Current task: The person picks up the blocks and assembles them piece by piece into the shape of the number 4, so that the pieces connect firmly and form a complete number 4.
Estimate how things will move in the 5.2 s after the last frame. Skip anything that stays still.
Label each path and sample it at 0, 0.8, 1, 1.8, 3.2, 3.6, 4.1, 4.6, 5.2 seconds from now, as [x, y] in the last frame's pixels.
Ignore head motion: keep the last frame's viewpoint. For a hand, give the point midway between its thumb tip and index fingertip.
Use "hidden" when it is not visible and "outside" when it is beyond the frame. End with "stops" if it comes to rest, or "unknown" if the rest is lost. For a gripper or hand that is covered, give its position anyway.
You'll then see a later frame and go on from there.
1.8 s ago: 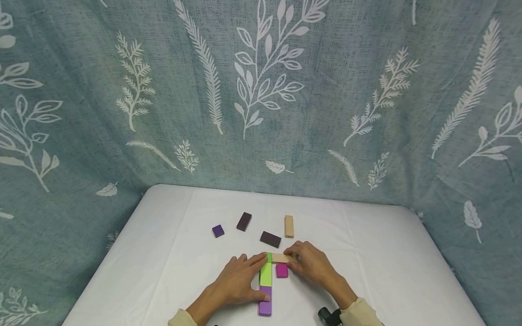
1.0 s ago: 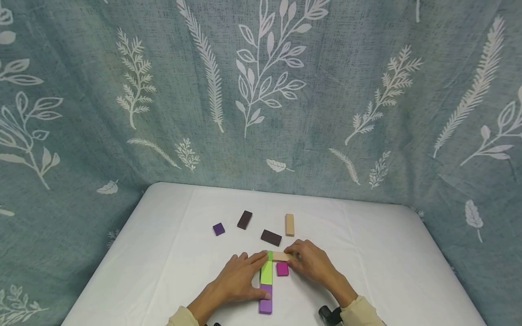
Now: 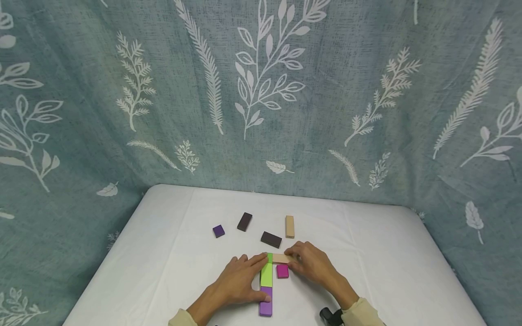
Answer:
right hand: [292, 256] [292, 256] [292, 256] [295, 251] [301, 231] [300, 228] [296, 225] stops

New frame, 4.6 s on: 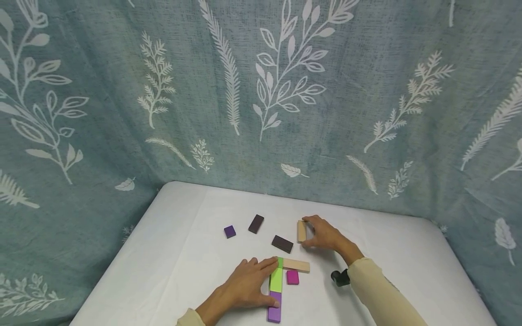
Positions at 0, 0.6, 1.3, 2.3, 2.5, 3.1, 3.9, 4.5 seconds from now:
light wooden block: [302, 232] [303, 235] [292, 239] [278, 239] [277, 239] [277, 241] [278, 244] [278, 245]
dark brown block: [282, 244] [282, 244] [277, 244] [264, 243] stops
right hand: [307, 229] [306, 233] [296, 237] [283, 237] [282, 236] [283, 238] stops

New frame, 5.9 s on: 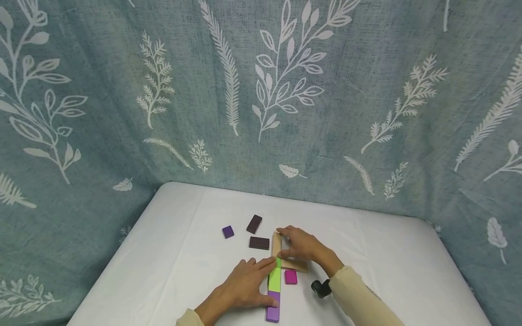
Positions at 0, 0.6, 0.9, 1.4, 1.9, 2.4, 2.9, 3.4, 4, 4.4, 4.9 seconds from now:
left hand: [284, 278] [284, 278] [284, 277] [283, 275] [283, 274] [282, 273] [282, 273] [282, 269] [269, 242] stops
right hand: [283, 240] [288, 249] [288, 263] [285, 269] [282, 268] unknown

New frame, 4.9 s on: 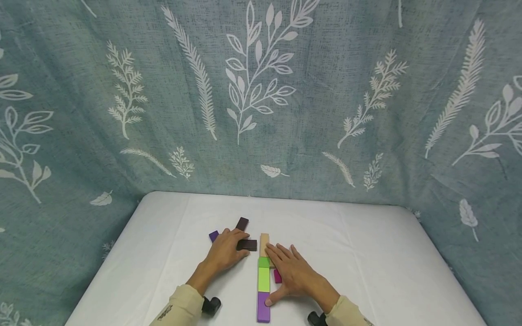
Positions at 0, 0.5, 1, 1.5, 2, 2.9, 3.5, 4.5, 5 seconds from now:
dark brown block: [247, 244] [247, 245] [247, 249] [248, 257] [249, 261] stops
left hand: [256, 240] [255, 241] [255, 245] [255, 252] [256, 257] [256, 258] [257, 257] [258, 256] [256, 252]

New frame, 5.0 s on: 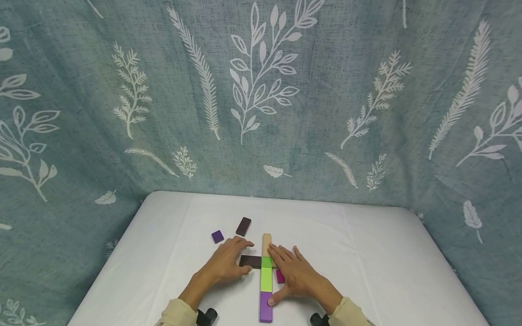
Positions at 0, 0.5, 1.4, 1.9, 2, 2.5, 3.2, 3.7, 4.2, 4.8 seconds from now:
small dark purple square block: [218, 236] [218, 236] [218, 236] [218, 236] [218, 236] [217, 235] [220, 241] [229, 248] [234, 257] [235, 259]
left hand: [259, 252] [247, 240] [226, 229] [224, 231] [224, 231] [225, 233] [229, 237] [237, 245] [242, 253] [244, 256]

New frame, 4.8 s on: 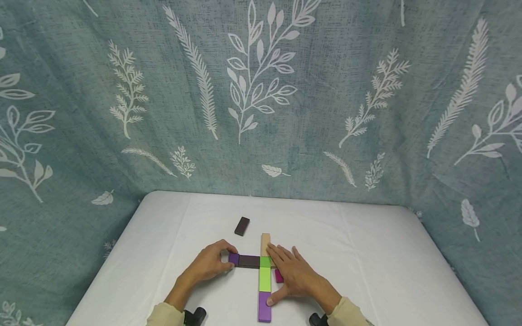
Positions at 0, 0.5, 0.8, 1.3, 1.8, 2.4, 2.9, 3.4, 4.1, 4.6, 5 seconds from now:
left hand: [242, 256] [242, 257] [242, 257] [242, 257] [242, 257] [243, 258] [241, 247] [238, 230] [244, 223] [247, 223] [248, 223]

